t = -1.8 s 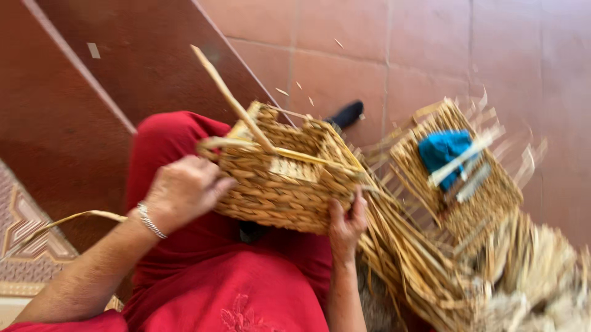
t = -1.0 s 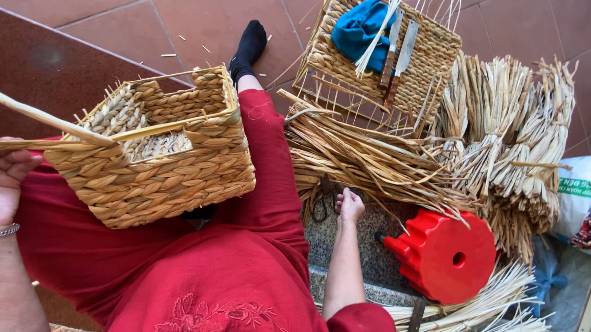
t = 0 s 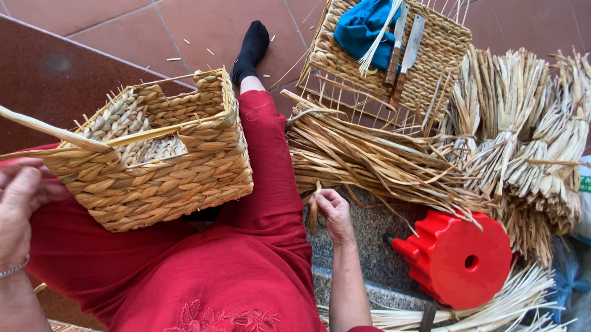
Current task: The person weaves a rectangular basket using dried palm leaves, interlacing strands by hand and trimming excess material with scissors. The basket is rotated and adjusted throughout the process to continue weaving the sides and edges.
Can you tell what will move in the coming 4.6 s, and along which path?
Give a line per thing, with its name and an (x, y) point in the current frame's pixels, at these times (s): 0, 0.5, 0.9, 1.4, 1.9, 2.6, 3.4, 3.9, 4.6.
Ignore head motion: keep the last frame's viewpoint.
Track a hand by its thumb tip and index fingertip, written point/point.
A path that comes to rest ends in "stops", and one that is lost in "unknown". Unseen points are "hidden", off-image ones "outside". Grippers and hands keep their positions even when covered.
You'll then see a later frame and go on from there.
rectangular woven basket: (155, 155) (147, 156) (125, 156) (120, 154) (121, 156) (153, 158) (172, 113) (173, 96) (182, 128)
left hand: (29, 163)/(43, 162) (55, 180)/(49, 178) (40, 170)/(32, 168) (27, 161)/(34, 151) (27, 164)/(26, 159) (70, 186)/(54, 168) (88, 130)/(82, 125) (96, 101)/(84, 96) (180, 230)/(116, 203)
right hand: (314, 186)/(311, 184) (320, 160)/(321, 160) (338, 185)/(344, 188) (338, 164)/(338, 170) (385, 172)/(381, 173) (385, 150)/(410, 149) (335, 98)/(339, 100) (314, 87)/(317, 83) (293, 127)/(275, 128)

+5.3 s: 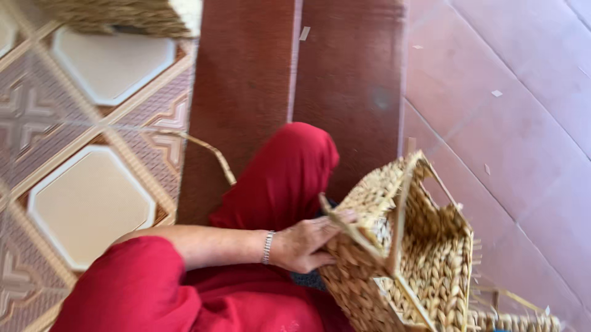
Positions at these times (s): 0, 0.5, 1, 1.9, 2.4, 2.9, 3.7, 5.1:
rectangular woven basket: (402, 254) hidden hidden (376, 251) (376, 251) (379, 251) (382, 256) (378, 251)
long dried palm leaf strand: (203, 145) (203, 145) (232, 143) outside (354, 324) (409, 298) (434, 301) (409, 299)
left hand: (333, 259)/(351, 213) (268, 181)/(274, 178) (242, 149)/(245, 149) (327, 282)/(326, 285) (338, 304)/(335, 294) (383, 244)/(377, 238) (421, 274)/(425, 274) (387, 273)/(386, 267)

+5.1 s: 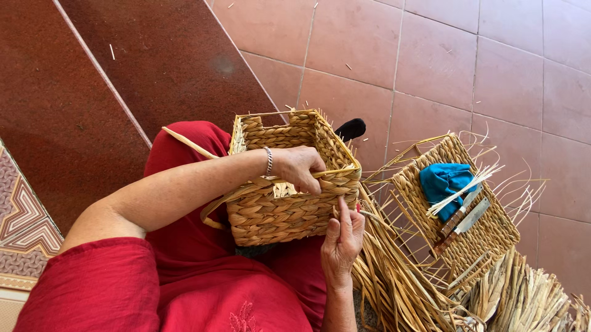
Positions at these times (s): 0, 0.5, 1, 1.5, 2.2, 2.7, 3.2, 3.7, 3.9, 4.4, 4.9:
long dried palm leaf strand: (334, 198) (333, 193) (331, 191) (329, 192) (331, 191) (342, 212) (368, 247) (345, 216) (331, 216) (329, 203) (320, 192)
left hand: (317, 195)/(318, 191) (319, 191)/(320, 185) (316, 193)/(327, 189) (313, 182)/(324, 187) (330, 190)/(334, 190) (316, 189)/(313, 184) (308, 196)/(313, 194) (316, 196)/(321, 195) (312, 202)/(324, 193) (321, 190)/(323, 187) (321, 177)/(325, 180)
right hand: (331, 217)/(343, 199) (335, 207)/(338, 200) (327, 207)/(327, 193) (333, 202)/(337, 198) (333, 197)/(337, 199) (354, 231)/(356, 223) (374, 265)/(375, 248) (349, 232)/(345, 243) (339, 224)/(336, 239) (334, 187)/(329, 204) (321, 221)/(321, 218)

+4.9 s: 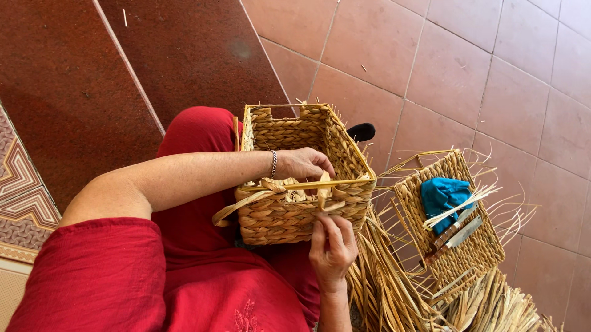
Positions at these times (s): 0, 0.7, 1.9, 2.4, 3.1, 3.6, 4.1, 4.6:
long dried palm leaf strand: (324, 192) (320, 192) (322, 220) (316, 225) (316, 219) (308, 154) (298, 188) (324, 168)
left hand: (327, 177)/(329, 180) (327, 190)/(328, 189) (319, 189)/(325, 189) (316, 200)/(327, 183) (316, 205)/(319, 194) (324, 189)/(315, 187) (315, 175)/(333, 176) (317, 160)/(318, 173)
right hand: (323, 222)/(323, 218) (331, 215)/(330, 201) (327, 252)/(326, 258) (324, 236)/(327, 224) (303, 235)/(307, 244) (338, 210)/(340, 202) (314, 203)/(327, 186) (309, 206)/(329, 191)

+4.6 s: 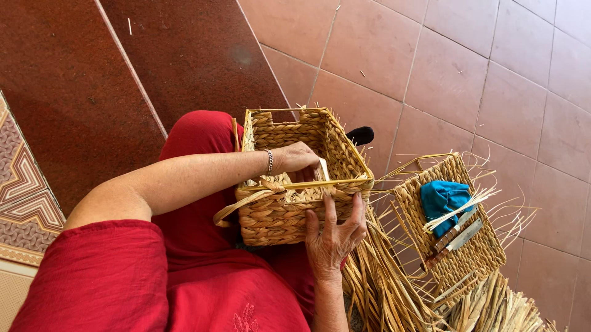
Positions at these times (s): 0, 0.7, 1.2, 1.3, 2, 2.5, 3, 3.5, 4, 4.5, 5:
long dried palm leaf strand: (324, 172) (314, 166) (314, 175) (314, 173) (317, 176) (309, 219) (305, 238) (297, 243) (303, 219) (309, 176) (313, 161)
left hand: (317, 164)/(318, 176) (300, 152)/(311, 150) (313, 193)/(316, 189) (314, 195)/(317, 188) (314, 198)/(324, 193) (318, 191)/(317, 194) (306, 202)/(314, 200) (306, 208)/(307, 203) (307, 206)/(315, 201) (307, 169)/(305, 182) (305, 166)/(317, 161)
right hand: (309, 209)/(329, 194) (304, 216)/(316, 205) (302, 218)/(314, 208) (302, 218)/(315, 207) (309, 210)/(320, 210) (311, 242)/(312, 250) (299, 281)/(305, 280) (306, 231)/(302, 234) (319, 224)/(316, 212) (311, 222)/(321, 209) (315, 227)/(314, 206)

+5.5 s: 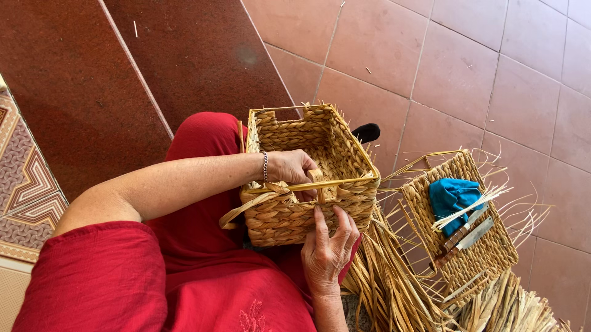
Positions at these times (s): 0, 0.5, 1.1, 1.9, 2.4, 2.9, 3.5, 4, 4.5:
long dried palm leaf strand: (317, 180) (315, 183) (317, 183) (305, 247) (302, 220) (314, 186) (306, 176) (306, 177) (311, 188)
left hand: (317, 190)/(318, 188) (314, 204)/(316, 200) (319, 201)/(318, 198) (294, 233)/(308, 229) (291, 236)/(295, 233) (301, 167)/(319, 148) (299, 163)/(312, 147) (297, 185)/(296, 184) (308, 200)/(313, 194)
right hand: (321, 231)/(318, 207) (324, 231)/(320, 207) (316, 212)/(327, 209) (302, 279)/(308, 275) (326, 208)/(328, 197) (310, 210)/(315, 193) (306, 219)/(313, 204) (295, 224)/(309, 206) (289, 225)/(309, 210)

